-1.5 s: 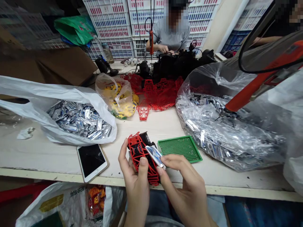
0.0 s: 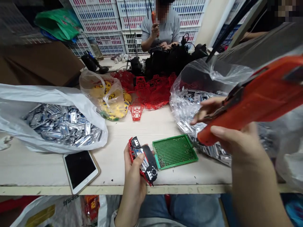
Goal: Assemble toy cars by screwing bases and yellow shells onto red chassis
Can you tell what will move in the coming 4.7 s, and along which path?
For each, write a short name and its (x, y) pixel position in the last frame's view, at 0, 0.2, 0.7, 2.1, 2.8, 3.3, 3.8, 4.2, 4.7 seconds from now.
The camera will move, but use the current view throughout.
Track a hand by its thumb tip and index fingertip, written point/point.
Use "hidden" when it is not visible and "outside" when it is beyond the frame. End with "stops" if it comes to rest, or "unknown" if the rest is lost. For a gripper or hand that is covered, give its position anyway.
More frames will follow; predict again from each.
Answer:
orange electric screwdriver: (258, 98) (236, 106) (229, 108) (203, 123) (234, 110) (229, 113) (249, 135) (231, 144) (231, 144)
left hand: (143, 150)/(133, 142) (144, 150)/(134, 142) (146, 147)/(136, 139) (148, 149)/(134, 140) (150, 150)/(136, 140) (149, 150)/(136, 141) stops
right hand: (209, 125)/(206, 105) (195, 118)/(200, 110) (193, 121)/(197, 113) (169, 138)/(176, 129) (199, 122)/(201, 113) (194, 123)/(197, 116) (225, 135)/(231, 121) (191, 145)/(197, 138) (186, 146)/(193, 139)

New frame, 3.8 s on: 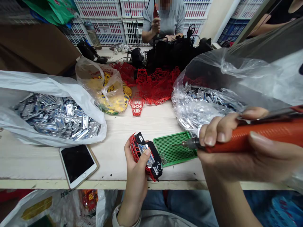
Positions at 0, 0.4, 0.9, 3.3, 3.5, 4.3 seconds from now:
red and black toy car chassis: (146, 156) (146, 157) (146, 156) hidden hidden (160, 135)
orange electric screwdriver: (263, 134) (250, 143) (247, 143) (274, 71) stops
yellow hood shell with blue markings: hidden hidden hidden hidden outside (174, 115)
right hand: (238, 134)/(247, 119) (208, 144)/(211, 136) (202, 145)/(206, 138) outside outside (173, 105)/(167, 106)

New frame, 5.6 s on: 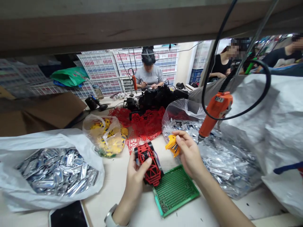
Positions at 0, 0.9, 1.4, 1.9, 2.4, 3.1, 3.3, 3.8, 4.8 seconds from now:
red and black toy car chassis: (149, 164) (144, 160) (158, 160) (156, 201) (143, 220) (149, 221) (150, 221) (151, 224) outside
silver side panel: hidden hidden hidden (169, 201) (154, 216) (160, 218) (160, 219) (161, 222) hidden
orange electric screwdriver: (214, 115) (214, 115) (214, 115) (214, 115) (215, 113) (210, 146) (211, 147) (211, 147) (168, 153)
yellow hood shell with blue markings: (173, 144) (164, 150) (172, 143) (156, 170) (140, 187) (145, 190) (145, 190) (146, 191) (145, 193)
left hand: (149, 156)/(144, 149) (148, 166)/(137, 160) (155, 181)/(149, 160) (158, 170)/(155, 164) (140, 182)/(133, 173) (144, 184)/(139, 179) (145, 185)/(140, 179) (145, 186)/(140, 180) (146, 189)/(141, 180)
right hand: (175, 137)/(172, 134) (165, 144)/(164, 139) (173, 140)/(168, 133) (161, 162)/(157, 148) (212, 120)/(205, 122) (186, 154)/(188, 149) (187, 156)/(190, 149) (188, 156)/(191, 149) (142, 173)/(143, 164)

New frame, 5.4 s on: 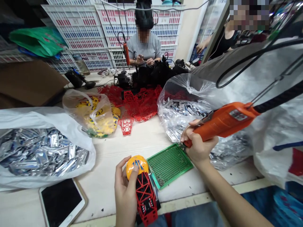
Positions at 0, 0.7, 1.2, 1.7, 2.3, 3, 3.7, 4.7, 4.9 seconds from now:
silver side panel: (154, 188) (155, 188) hidden hidden (155, 187) (155, 186) hidden (150, 186) (148, 185)
orange electric screwdriver: (220, 124) (229, 122) (210, 138) (186, 140) (216, 124) (208, 123) (158, 157) (182, 133) (204, 125)
left hand: (135, 163)/(130, 159) (137, 162)/(130, 159) (136, 164)/(130, 159) (136, 165)/(130, 161) (137, 165)/(130, 159) (140, 165)/(130, 159) (144, 170)/(131, 160) (127, 167)/(122, 158) (78, 154)/(81, 147)
right hand: (187, 131)/(192, 125) (190, 131)/(195, 125) (156, 151)/(161, 141) (143, 155)/(149, 147) (187, 132)/(190, 126) (182, 132)/(185, 125) (136, 162)/(139, 151) (170, 134)/(172, 123) (196, 128)/(201, 114)

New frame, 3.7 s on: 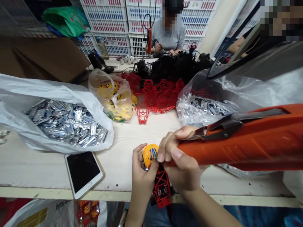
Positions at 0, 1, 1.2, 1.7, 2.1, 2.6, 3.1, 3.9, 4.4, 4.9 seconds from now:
red and black toy car chassis: (160, 180) (155, 179) (154, 179) (154, 179) (154, 179) (154, 179) (154, 179) (154, 179) (154, 180) (154, 176)
orange electric screwdriver: hidden (246, 125) (251, 125) (253, 127) (256, 119) (277, 104) stops
small yellow and blue roof piece: hidden hidden hidden hidden (120, 109) (157, 153) (156, 175) (155, 175) (153, 173) (154, 170)
left hand: (159, 159)/(146, 147) (144, 153)/(138, 143) (103, 130)/(105, 126) (125, 108)/(122, 103) (121, 109)/(121, 108) (155, 155)/(149, 152) (158, 179)/(156, 185) (167, 199)/(144, 162) (166, 199)/(147, 169) (166, 200)/(154, 172)
right hand: (168, 148)/(177, 137) (209, 127)/(215, 115) (233, 127)/(241, 113) (248, 133)/(258, 134) (240, 137)/(249, 134) (178, 165)/(175, 156) (160, 183)/(156, 172) (158, 179)/(144, 168) (158, 178)/(147, 170) (195, 136)/(191, 127)

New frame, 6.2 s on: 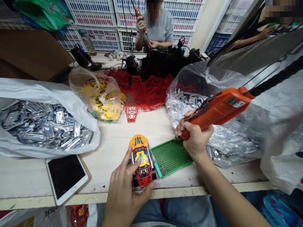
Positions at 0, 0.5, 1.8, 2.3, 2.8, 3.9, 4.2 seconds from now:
orange electric screwdriver: (216, 111) hidden (172, 106) (224, 102) (218, 114) hidden hidden
right hand: (184, 122)/(186, 114) (175, 122)/(178, 115) (133, 137)/(135, 135) (165, 127)/(167, 119) (184, 126)/(187, 120) (156, 150)/(164, 143) (142, 153)/(153, 147)

